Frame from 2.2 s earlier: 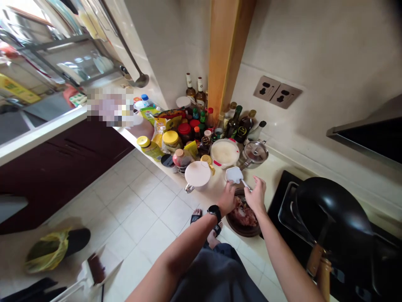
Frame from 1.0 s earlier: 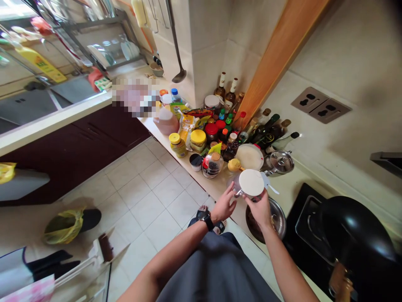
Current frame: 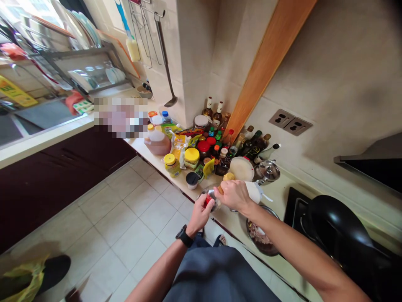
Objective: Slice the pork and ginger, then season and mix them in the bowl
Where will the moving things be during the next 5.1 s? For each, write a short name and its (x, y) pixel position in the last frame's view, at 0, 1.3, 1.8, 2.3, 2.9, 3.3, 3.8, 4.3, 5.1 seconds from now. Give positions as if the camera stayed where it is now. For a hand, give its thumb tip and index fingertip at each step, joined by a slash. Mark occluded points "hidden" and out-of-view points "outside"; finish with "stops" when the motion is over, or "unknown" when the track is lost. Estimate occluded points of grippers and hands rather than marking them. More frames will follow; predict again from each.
cooking wine bottle with red handle: (210, 200) (238, 244) (237, 243) (234, 237) (232, 233) stops
small orange-brown bottle cap: (219, 190) outside outside outside outside outside outside outside outside
left hand: (213, 199)/(211, 206) (267, 246)/(253, 252) (267, 244)/(254, 250) (267, 242)/(254, 248) (267, 240)/(254, 242) stops
right hand: (215, 189)/(223, 190) outside outside outside outside outside outside outside outside/(337, 301)

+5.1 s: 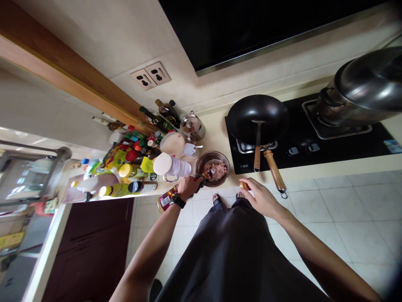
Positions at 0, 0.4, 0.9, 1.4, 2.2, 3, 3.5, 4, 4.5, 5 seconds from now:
cooking wine bottle with red handle: (177, 194) (177, 194) (177, 195) (177, 195) (177, 195) (177, 194) (183, 197) (181, 211) (152, 207) (142, 184)
small orange-brown bottle cap: (243, 185) (242, 185) (240, 184) (241, 185) (242, 185) (241, 185) (228, 186) (176, 202) (138, 203) (130, 177)
left hand: (202, 177)/(196, 186) (200, 177)/(195, 186) (200, 178)/(195, 188) (201, 178)/(196, 187) (202, 177)/(196, 186) (202, 178)/(195, 187) (197, 181)/(194, 191) (174, 208)/(178, 217) (130, 212)/(139, 218) (127, 185)/(134, 191)
right hand: (243, 189)/(238, 181) (242, 188)/(237, 180) (241, 188)/(236, 181) (241, 189)/(236, 182) (241, 189)/(237, 181) (241, 189)/(236, 181) (229, 190)/(223, 183) (183, 200)/(171, 201) (138, 209)/(142, 199) (125, 177)/(136, 174)

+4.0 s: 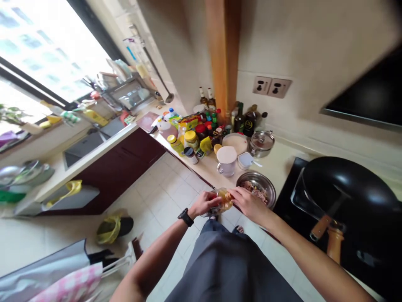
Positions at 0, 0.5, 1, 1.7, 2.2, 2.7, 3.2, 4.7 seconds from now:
cooking wine bottle with red handle: (215, 202) (199, 180) (201, 157) (201, 156) stops
small orange-brown bottle cap: (229, 196) (200, 170) (199, 145) stops
yellow-green spouted seasoning pouch: hidden hidden hidden hidden (180, 121) (182, 124) (178, 123) (174, 113)
left hand: (223, 198)/(216, 206) (191, 171)/(189, 180) (194, 149)/(193, 157) (187, 154)/(187, 147) (188, 156)/(187, 147) (184, 159)/(184, 149) (187, 155)/(186, 149) (175, 151)/(177, 150)
right hand: (233, 199)/(225, 191) (197, 174)/(203, 169) (197, 143)/(204, 146) (196, 143)/(204, 145) (187, 124)/(186, 123) (187, 120)/(189, 123) (182, 119)/(182, 119) (182, 106)/(184, 110)

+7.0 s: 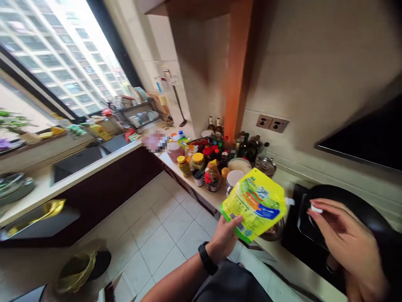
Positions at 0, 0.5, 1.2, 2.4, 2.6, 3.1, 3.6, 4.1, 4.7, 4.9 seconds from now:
yellow-green spouted seasoning pouch: (254, 204) (248, 206) (248, 213) (239, 214) (238, 217) (241, 217) (241, 218) (249, 229) (260, 234) (259, 233)
small white pouch cap: hidden (264, 227) (278, 267) (294, 273) (294, 263) (289, 260) (292, 262) (295, 239) (297, 236) (295, 234)
left hand: (242, 217)/(242, 205) (242, 219)/(236, 206) (245, 226)/(238, 215) (236, 223)/(231, 215) (235, 227)/(230, 218) (240, 228)/(234, 219) (240, 229)/(234, 221) (243, 238)/(241, 232) (250, 244)/(252, 237) (249, 244)/(250, 235)

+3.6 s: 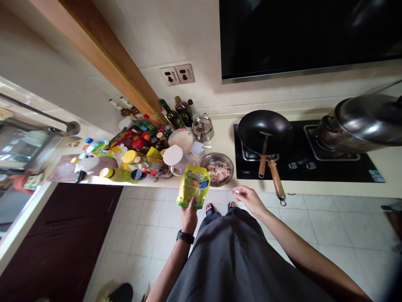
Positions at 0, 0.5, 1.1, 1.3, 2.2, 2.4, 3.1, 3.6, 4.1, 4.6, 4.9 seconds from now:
yellow-green spouted seasoning pouch: (193, 187) (203, 191) (206, 191) (203, 191) (134, 163) (115, 150) (98, 142) (113, 138) (119, 139) (123, 149) (123, 149)
small white pouch cap: (236, 192) (227, 179) (217, 182) (212, 184) (114, 159) (92, 137) (49, 134) (86, 139) hidden hidden hidden
left hand: (194, 197)/(191, 192) (199, 202)/(199, 197) (198, 206)/(201, 198) (194, 209)/(197, 199) (104, 183)/(118, 172) (82, 171)/(93, 160) (72, 156)/(89, 148) (68, 168)/(77, 168) (73, 177)/(83, 178) (108, 176)/(113, 176) (120, 172)/(126, 173)
right hand: (234, 193)/(233, 190) (226, 181)/(223, 177) (227, 180)/(216, 180) (221, 182)/(211, 182) (130, 156)/(140, 155) (112, 132)/(123, 140) (84, 121)/(98, 129) (102, 132)/(101, 131) (107, 137)/(109, 137) (112, 147)/(117, 147) (115, 149)/(121, 148)

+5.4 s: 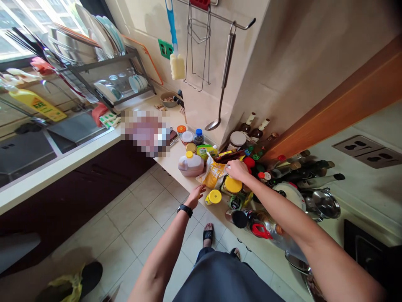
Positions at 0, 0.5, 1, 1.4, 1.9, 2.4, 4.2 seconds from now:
steel mixing bowl: (317, 287) (317, 287) (317, 287) (333, 287) outside outside outside
sliced pork and ginger: (323, 284) (323, 284) (323, 284) (326, 285) outside outside hidden
left hand: (204, 184)/(206, 185) (195, 200)/(193, 198) outside/(297, 288) outside/(329, 300) outside outside outside
right hand: (226, 168)/(226, 167) (320, 200)/(319, 188) outside/(330, 276) (331, 296)/(327, 283) outside/(312, 301) outside unknown

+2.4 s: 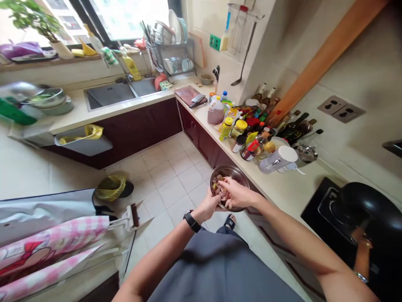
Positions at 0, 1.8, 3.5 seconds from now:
steel mixing bowl: (229, 188) (155, 123) (103, 69)
sliced pork and ginger: (222, 188) hidden (107, 76)
left hand: (225, 198)/(219, 184) (151, 130)/(149, 128) (98, 71)/(100, 72)

